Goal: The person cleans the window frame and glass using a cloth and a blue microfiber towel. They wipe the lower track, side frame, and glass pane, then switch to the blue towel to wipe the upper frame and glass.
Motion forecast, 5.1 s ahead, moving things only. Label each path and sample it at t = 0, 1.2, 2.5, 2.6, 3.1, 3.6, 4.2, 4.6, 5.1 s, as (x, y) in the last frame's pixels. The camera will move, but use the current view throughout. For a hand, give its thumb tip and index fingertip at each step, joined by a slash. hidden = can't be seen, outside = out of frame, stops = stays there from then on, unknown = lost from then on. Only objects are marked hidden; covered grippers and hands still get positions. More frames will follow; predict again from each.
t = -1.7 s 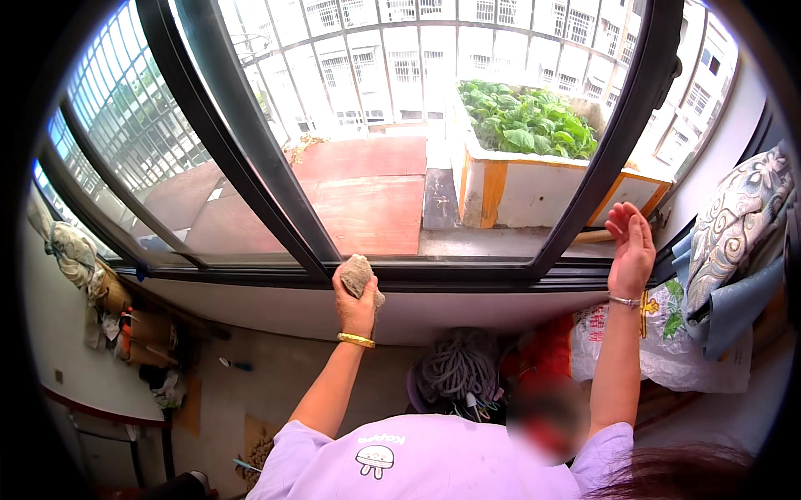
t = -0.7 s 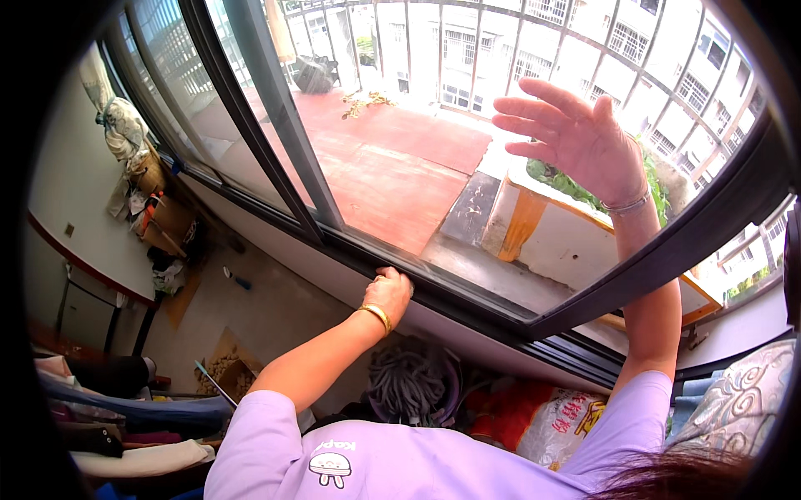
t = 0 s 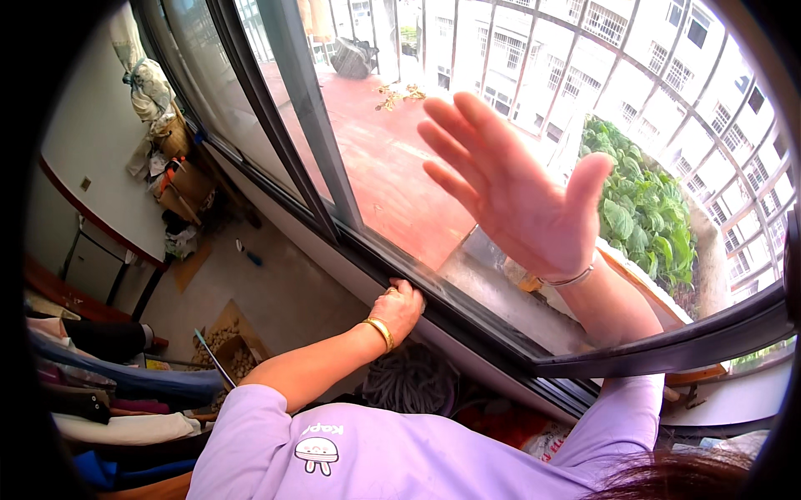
beige cleaning rag: hidden hidden (226, 308) (209, 305) (202, 291) (200, 213) (216, 170) (204, 161) (145, 184)
blue microfiber towel: (209, 121) (209, 121) (209, 121) (209, 121) (209, 121) (209, 121) (209, 121) (189, 126) (140, 131)
left hand: (407, 302)/(403, 291) (406, 302)/(405, 291) (226, 299)/(226, 289) (207, 300)/(208, 293) (176, 266)/(182, 266) (187, 188)/(189, 190) (211, 141)/(207, 141) (196, 139)/(200, 141) (115, 171)/(117, 162)
right hand: (622, 156)/(451, 98) (602, 253)/(544, 278) (339, 300)/(340, 295) (318, 281)/(318, 277) (303, 247)/(304, 245) (250, 196)/(249, 192) (230, 155)/(227, 149) stops

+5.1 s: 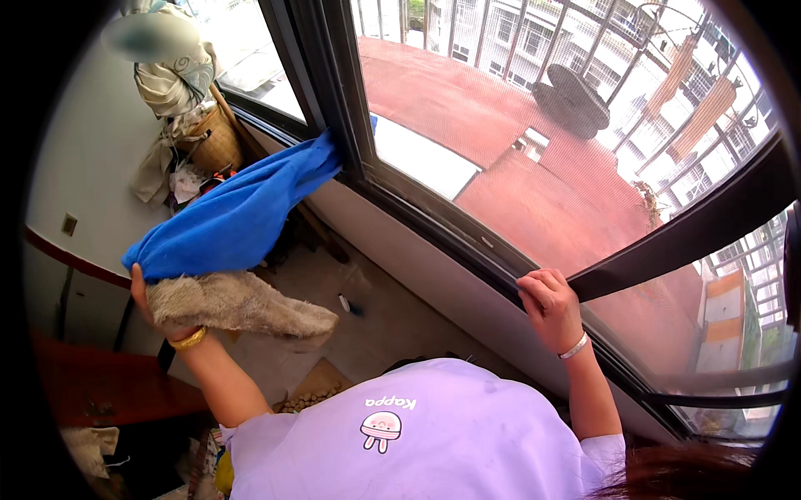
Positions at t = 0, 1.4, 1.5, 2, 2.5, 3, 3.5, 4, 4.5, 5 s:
beige cleaning rag: (238, 305) (294, 376) (294, 359) (338, 347) (436, 398) (540, 436) (617, 453) (646, 436) (619, 420) (618, 419)
blue microfiber towel: (238, 215) (345, 327) (347, 324) (451, 317) (517, 380) (581, 489) (612, 497) outside (662, 495) (682, 479)
left hand: (136, 286)/(131, 256) (268, 340)/(272, 346) (280, 329)/(283, 340) (335, 301)/(336, 302) (484, 357)/(491, 348) (570, 476)/(576, 475) (630, 454)/(640, 443) (655, 428)/(659, 426) (649, 386)/(635, 398) (643, 385)/(632, 393)
right hand: (525, 294)/(523, 284) (394, 326)/(393, 321) (399, 302)/(400, 296) (473, 303)/(470, 303) (527, 376)/(524, 360) (586, 471)/(583, 451) (615, 498)/(625, 488) outside outside/(677, 494) (694, 491)/(702, 481)

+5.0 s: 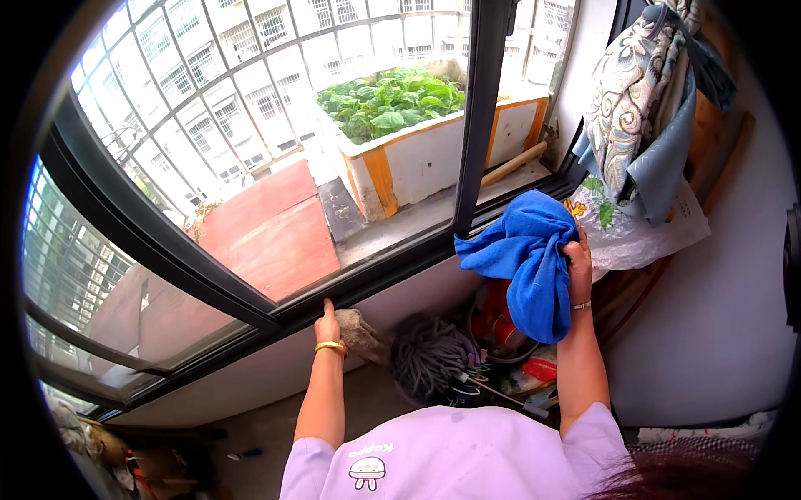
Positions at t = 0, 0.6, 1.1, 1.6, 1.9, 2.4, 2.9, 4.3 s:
blue microfiber towel: (528, 259) (533, 109) (404, 27) outside (310, 102) (419, 177) outside outside
left hand: (323, 298)/(339, 309) (303, 312)/(323, 326) (307, 320)/(319, 331) (310, 325)/(316, 339) stops
right hand: (564, 241)/(559, 216) (554, 86)/(539, 79) (432, 27)/(415, 23) outside (315, 50)/(294, 57) (392, 192)/(385, 211) (306, 14)/(272, 33) (328, 1)/(291, 9)

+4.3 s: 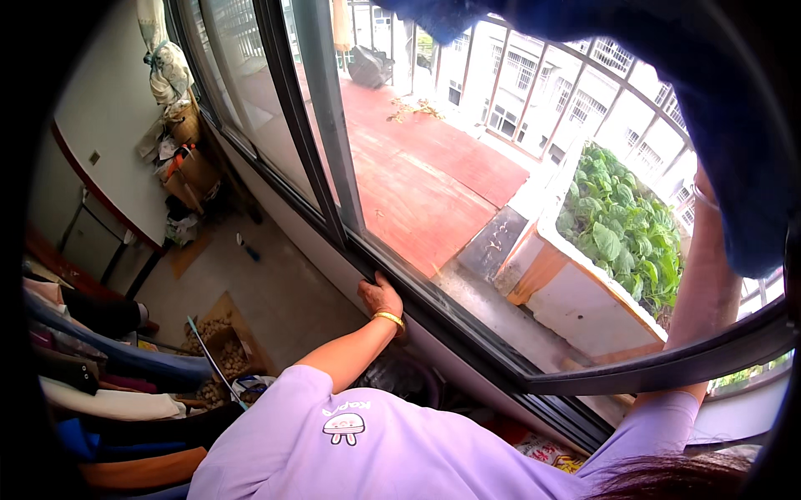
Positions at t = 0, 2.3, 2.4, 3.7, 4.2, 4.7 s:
blue microfiber towel: (663, 50) (515, 329) (521, 330) (508, 321) (566, 326) (634, 438)
right hand: (669, 68)/(624, 31) (516, 338)/(504, 335) (515, 338)/(507, 344) (490, 323)/(476, 320) (596, 292)/(575, 277) (662, 421)/(660, 397)

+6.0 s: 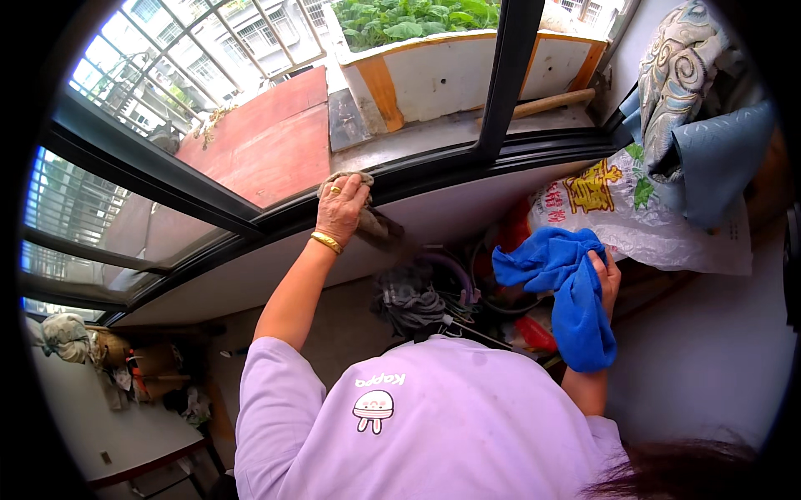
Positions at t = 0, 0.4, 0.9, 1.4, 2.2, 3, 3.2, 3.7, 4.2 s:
beige cleaning rag: (370, 215) (397, 141) (363, 220) (398, 181) (336, 240) (260, 190) (306, 229) (255, 279) (272, 296)
blue microfiber towel: (563, 285) (560, 283) (554, 284) (542, 280) (550, 288) (441, 167) (353, 32) (469, 1) (532, 2)
black-framed sliding window pane: (307, 75) (307, 75) (307, 75) (307, 75) (307, 75) (307, 75) (307, 75) (277, 19) (289, 11)
left hand: (361, 198)/(367, 185) (411, 168)/(424, 155) (330, 206)/(334, 199) (458, 172)/(470, 163) (301, 216)/(306, 207) (192, 159)/(191, 147) (248, 216)/(251, 208) (234, 272)/(231, 266) (231, 289)/(233, 282)
right hand: (594, 248)/(580, 246) (578, 248)/(564, 241) (570, 249)/(560, 241) (556, 248)/(544, 240) (562, 254)/(552, 247) (455, 107)/(444, 82) outside outside outside

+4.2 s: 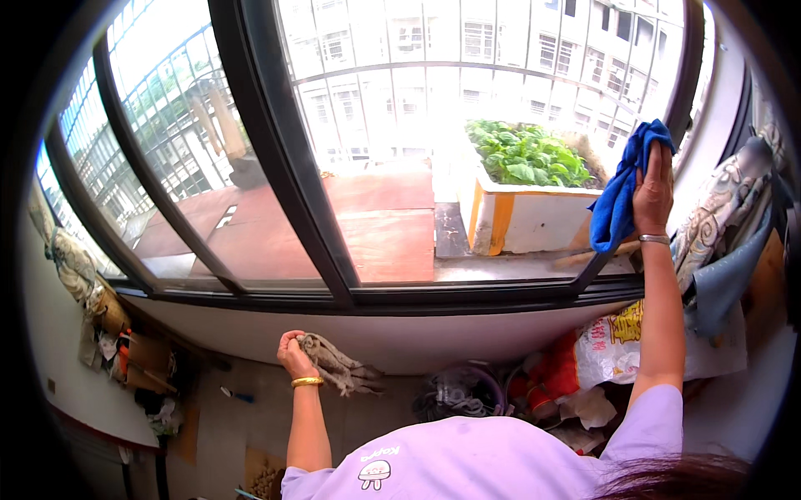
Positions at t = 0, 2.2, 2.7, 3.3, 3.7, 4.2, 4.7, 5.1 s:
beige cleaning rag: (335, 364) (390, 383) (472, 435) (472, 450) (446, 442) (304, 436) (321, 419) (327, 416)
blue microfiber towel: (626, 181) hidden (622, 260) (578, 296) (521, 311) (467, 307) (392, 318) (514, 311)
black-framed sliding window pane: (476, 131) (452, 210) stops
left hand: (294, 341)/(301, 335) (370, 346)/(382, 359) (522, 497)/(445, 417) outside/(451, 435) (481, 488)/(430, 421) (276, 420)/(296, 437) (283, 398)/(301, 419) (260, 404)/(282, 424)

